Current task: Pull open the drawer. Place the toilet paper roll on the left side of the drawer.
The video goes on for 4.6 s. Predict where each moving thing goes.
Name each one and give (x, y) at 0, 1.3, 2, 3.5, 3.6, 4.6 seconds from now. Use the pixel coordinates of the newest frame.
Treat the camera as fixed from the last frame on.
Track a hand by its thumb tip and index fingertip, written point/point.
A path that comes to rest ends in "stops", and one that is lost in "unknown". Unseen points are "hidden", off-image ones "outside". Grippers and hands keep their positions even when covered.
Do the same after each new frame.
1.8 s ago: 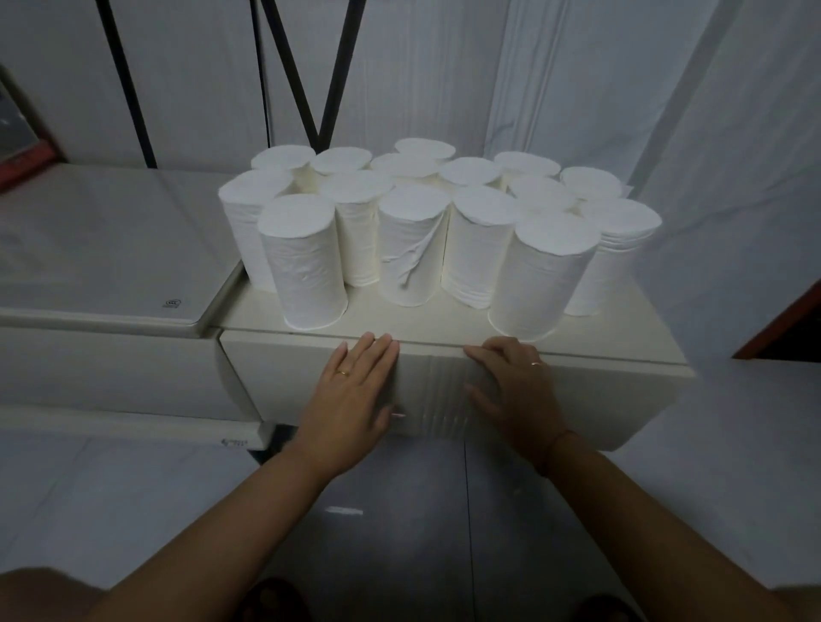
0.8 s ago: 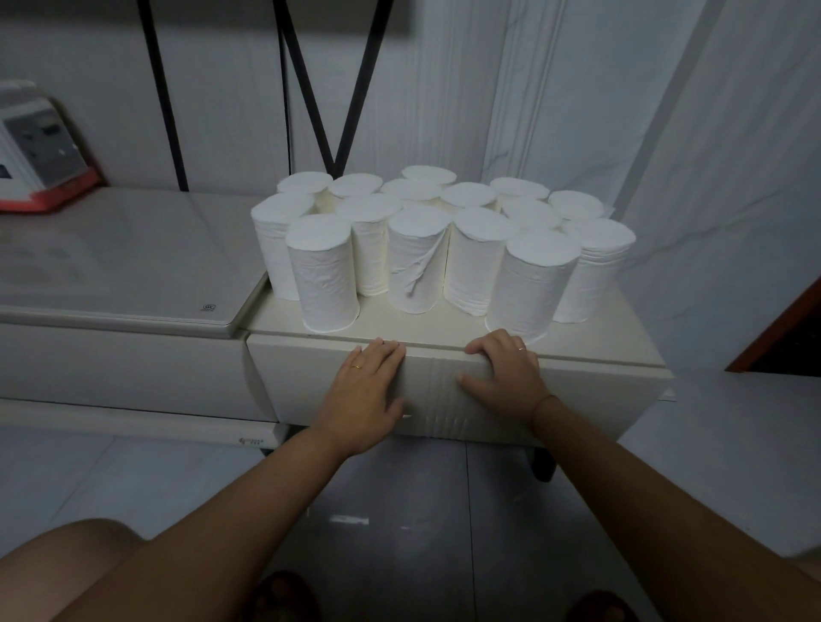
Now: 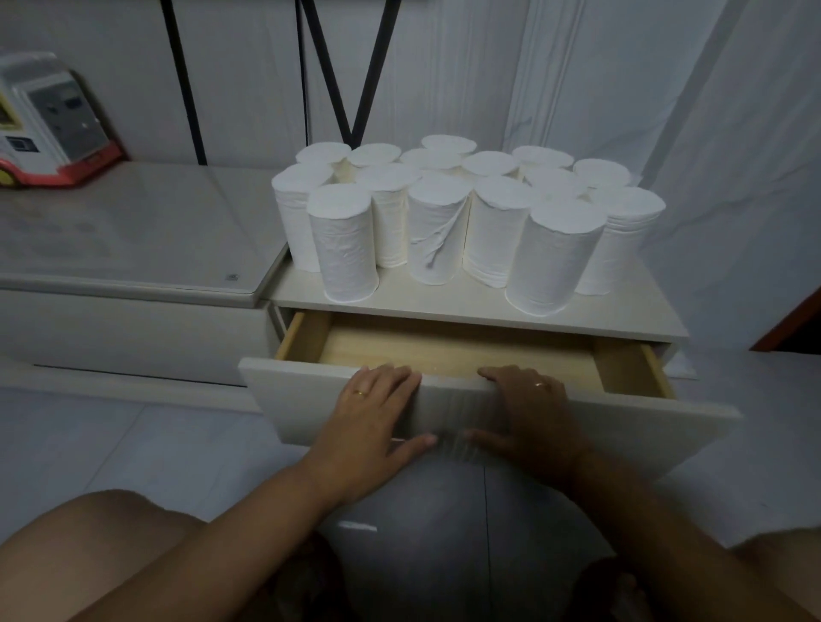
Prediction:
wooden drawer with white front: (462, 385) (469, 443) (472, 459) (430, 412) stops
white toilet paper roll: (343, 244) (343, 244) (343, 244) (343, 244) (341, 241) (328, 268)
left hand: (436, 432)/(421, 366) (420, 562)/(422, 463) (421, 595)/(420, 483) (326, 333)/(313, 284) (322, 341)/(310, 291) (329, 378)/(306, 319)
right hand: (461, 432)/(477, 372) (469, 582)/(485, 492) (469, 617)/(481, 493) (322, 237)/(352, 172) (317, 234)/(338, 180) (324, 261)/(334, 216)

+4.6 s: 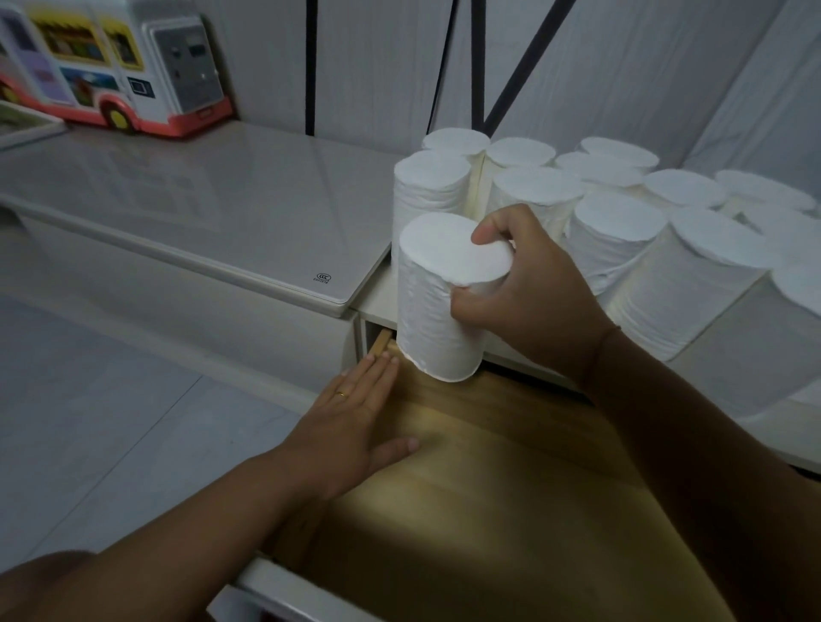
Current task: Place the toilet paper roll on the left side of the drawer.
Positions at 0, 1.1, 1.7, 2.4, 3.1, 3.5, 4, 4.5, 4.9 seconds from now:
white toilet paper roll: (446, 298) (452, 432) (437, 415) (417, 401) stops
white toilet paper roll: (423, 201) (423, 201) (423, 201) (423, 201) (423, 201) (425, 217) (424, 222) (466, 300) (529, 424)
left hand: (417, 441)/(398, 350) (416, 459)/(391, 357) (423, 439)/(415, 355) (427, 439)/(422, 355) (428, 432)/(420, 351) (423, 426)/(415, 346) (426, 424)/(415, 347) (425, 434)/(417, 354) (430, 451)/(423, 366)
right hand: (449, 292)/(478, 233) (440, 454)/(459, 374) (428, 437)/(453, 380) (407, 421)/(432, 375) (428, 271)/(480, 221) (395, 237)/(465, 192) (391, 241)/(458, 190) (431, 337)/(483, 260) (489, 487)/(523, 376)

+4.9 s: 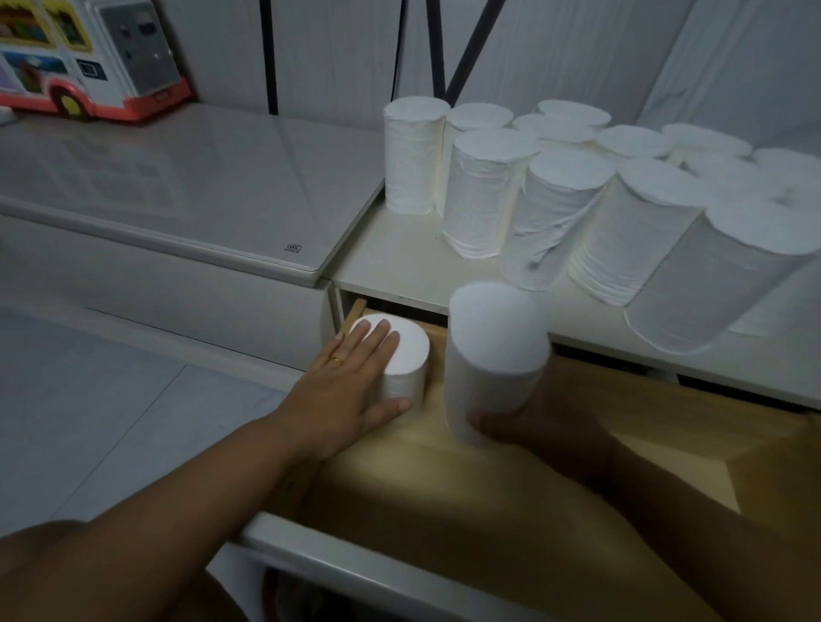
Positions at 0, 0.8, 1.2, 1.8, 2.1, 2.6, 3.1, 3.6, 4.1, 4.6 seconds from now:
white toilet paper roll: (494, 363) (486, 409) (485, 416) (471, 419) (437, 432) (376, 424) stops
left hand: (407, 401)/(398, 326) (406, 401)/(397, 326) (407, 399)/(397, 327) (410, 397)/(398, 326) (397, 383)/(390, 322) (391, 380)/(387, 322) (386, 372)/(387, 319) stops
right hand: (462, 426)/(490, 326) (513, 449)/(504, 351) (494, 440)/(446, 353) (468, 395)/(477, 377) (453, 420)/(444, 411) (396, 404)/(395, 408) (387, 403)/(387, 406) (514, 254)/(567, 230) (509, 226)/(596, 201) (524, 231)/(592, 201)

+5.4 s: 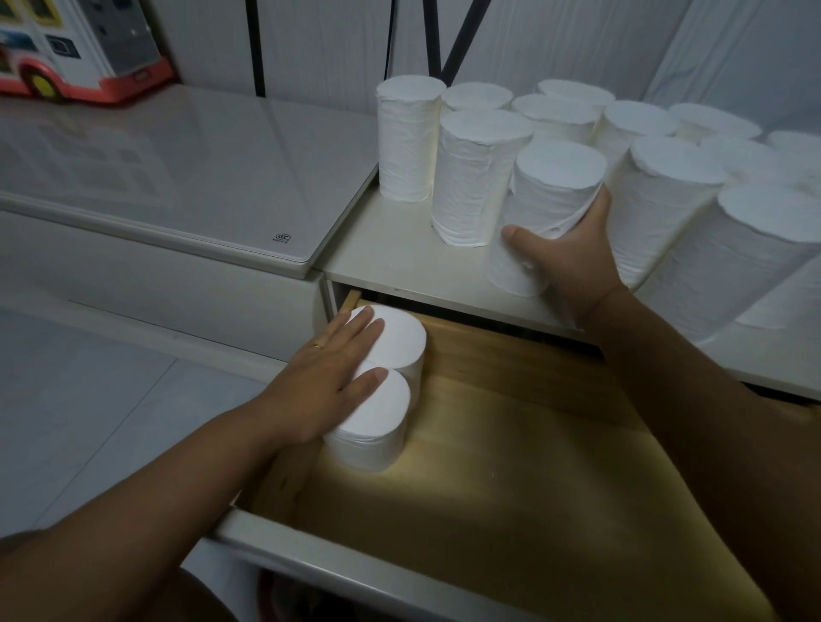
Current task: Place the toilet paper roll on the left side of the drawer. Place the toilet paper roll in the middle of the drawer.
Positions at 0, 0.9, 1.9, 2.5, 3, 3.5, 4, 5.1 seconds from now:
white toilet paper roll with torn sheet: (545, 218) (476, 408) (473, 418) (442, 507) (345, 488) (326, 488) (339, 496) (339, 496)
white toilet paper roll: (725, 263) (725, 263) (725, 263) (725, 263) (725, 263) (725, 263) (725, 263) (703, 265)
left hand: (382, 366)/(383, 312) (387, 371)/(385, 316) (387, 375)/(387, 318) (386, 371)/(385, 318) (385, 371)/(382, 318) (384, 373)/(383, 318) (420, 383)/(423, 326) (451, 396)/(449, 333)
right hand: (504, 228)/(579, 178) (454, 450)/(485, 363) (465, 390)/(449, 362) (440, 479)/(440, 482) (364, 473)/(363, 491) (346, 472)/(344, 488) (593, 324)/(627, 305) (644, 280)/(743, 254)

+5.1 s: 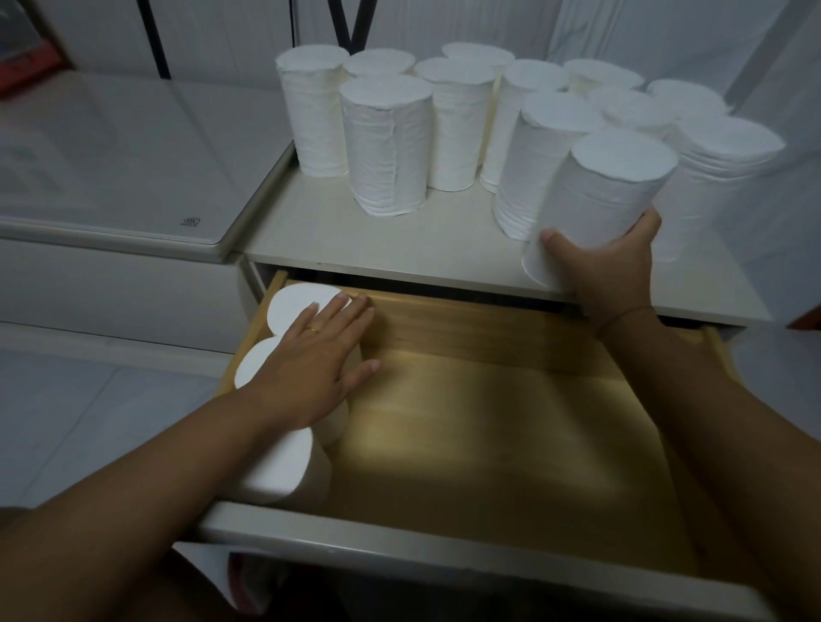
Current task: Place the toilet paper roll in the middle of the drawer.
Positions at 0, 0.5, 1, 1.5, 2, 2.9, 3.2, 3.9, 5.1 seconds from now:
white toilet paper roll: (597, 209) (446, 304) (406, 366) (418, 371) (415, 375) (392, 347) stops
white toilet paper roll: (387, 145) (387, 145) (387, 145) (387, 145) (387, 145) (387, 145) (387, 145) (388, 142) (462, 245)
left hand: (377, 358)/(375, 300) (371, 356)/(364, 294) (363, 351)/(357, 291) (362, 351)/(356, 293) (361, 349)/(357, 296) (360, 352)/(361, 298) (360, 352)/(367, 300) stops
right hand: (544, 228)/(630, 196) (414, 370)/(461, 272) (388, 414)/(420, 325) (400, 423)/(428, 326) (429, 403)/(377, 322) (397, 364)/(417, 290) (381, 324)/(414, 274) (333, 130)/(439, 96) (431, 271)/(504, 181)

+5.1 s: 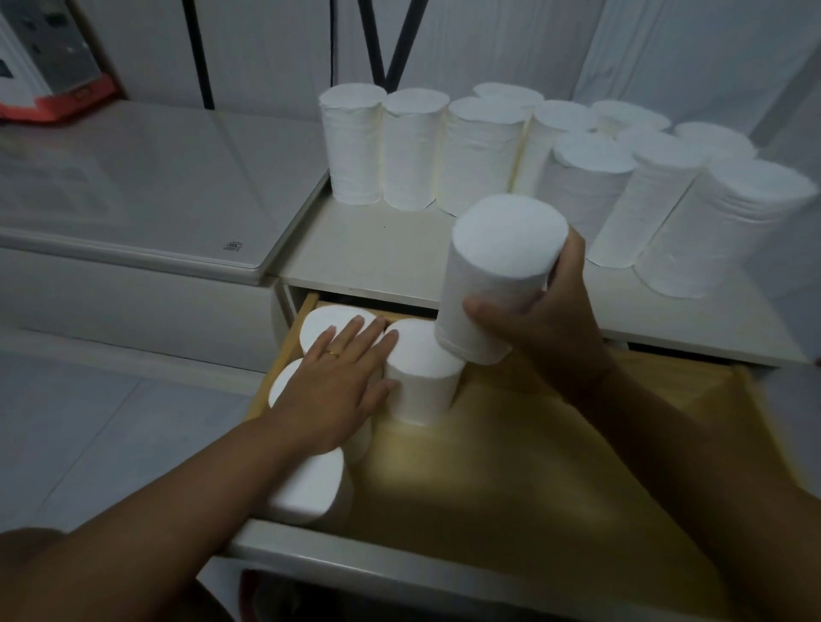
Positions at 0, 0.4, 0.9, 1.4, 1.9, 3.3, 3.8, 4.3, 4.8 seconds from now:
white toilet paper roll: (496, 278) (524, 376) (494, 400) (497, 402) (480, 440) (413, 432) stops
white toilet paper roll: (581, 186) (581, 186) (581, 186) (581, 186) (581, 186) (581, 186) (555, 203) (554, 213) (554, 335)
left hand: (391, 377)/(397, 323) (391, 380)/(395, 327) (391, 381)/(396, 328) (393, 377)/(396, 327) (392, 383)/(394, 328) (407, 394)/(399, 328) stops
right hand: (465, 303)/(537, 218) (498, 422)/(540, 315) (473, 437)/(508, 352) (502, 390)/(497, 349) (492, 413)/(496, 409) (571, 233)/(612, 219) (524, 217)/(591, 184) (520, 215)/(594, 169) (519, 377)/(554, 287)

